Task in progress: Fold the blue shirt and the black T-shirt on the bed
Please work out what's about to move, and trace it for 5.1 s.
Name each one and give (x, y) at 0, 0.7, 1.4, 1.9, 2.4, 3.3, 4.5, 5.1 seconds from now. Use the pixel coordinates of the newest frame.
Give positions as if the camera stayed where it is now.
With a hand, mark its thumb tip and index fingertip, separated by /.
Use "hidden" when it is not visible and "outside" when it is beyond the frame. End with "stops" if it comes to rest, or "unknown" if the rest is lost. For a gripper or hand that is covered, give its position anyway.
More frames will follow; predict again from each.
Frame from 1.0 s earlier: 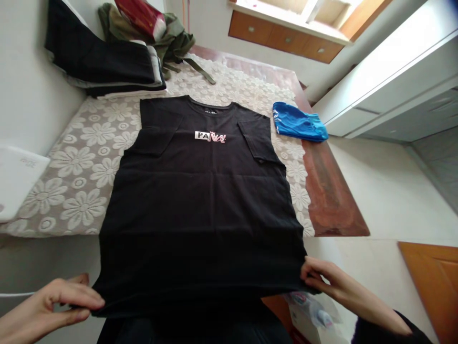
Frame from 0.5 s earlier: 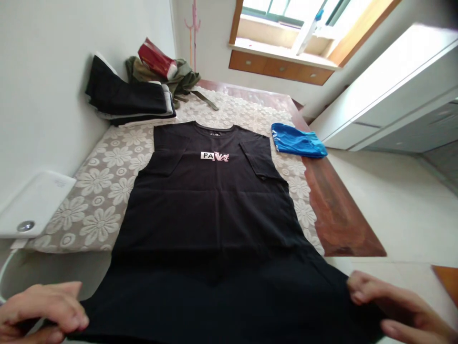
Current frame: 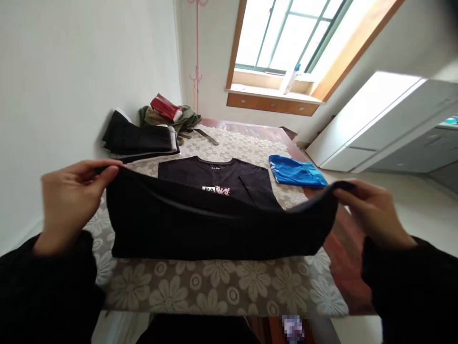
black T-shirt: (218, 215) (216, 193) (211, 192) (212, 196) stops
left hand: (125, 159)/(124, 154) (162, 150)/(161, 148) (140, 216)/(128, 226) (135, 215)/(125, 227) (204, 200)/(205, 187) (214, 190)/(216, 177) (212, 187)/(212, 174) (213, 179)/(213, 167)
right hand: (328, 193)/(329, 190) (266, 162)/(266, 161) (283, 221)/(296, 227) (290, 231)/(309, 240) (222, 201)/(219, 187) (216, 189)/(215, 176) (216, 188)/(214, 174) (215, 180)/(213, 168)

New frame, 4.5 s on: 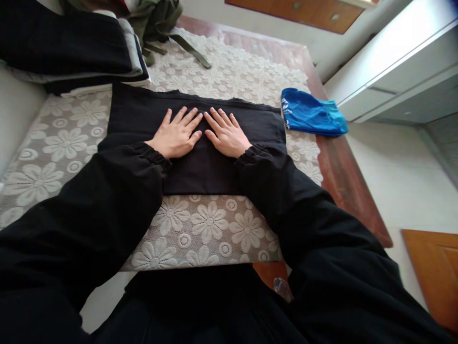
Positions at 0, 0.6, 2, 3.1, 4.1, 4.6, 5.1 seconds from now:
left hand: (200, 134)/(201, 116) (202, 123)/(202, 105) (201, 165)/(199, 140) (142, 166)/(136, 142) unknown
right hand: (206, 136)/(204, 116) (205, 125)/(202, 108) (206, 164)/(203, 141) (263, 166)/(267, 147) (299, 198)/(293, 193) (314, 184)/(311, 186) (352, 129)/(339, 134)

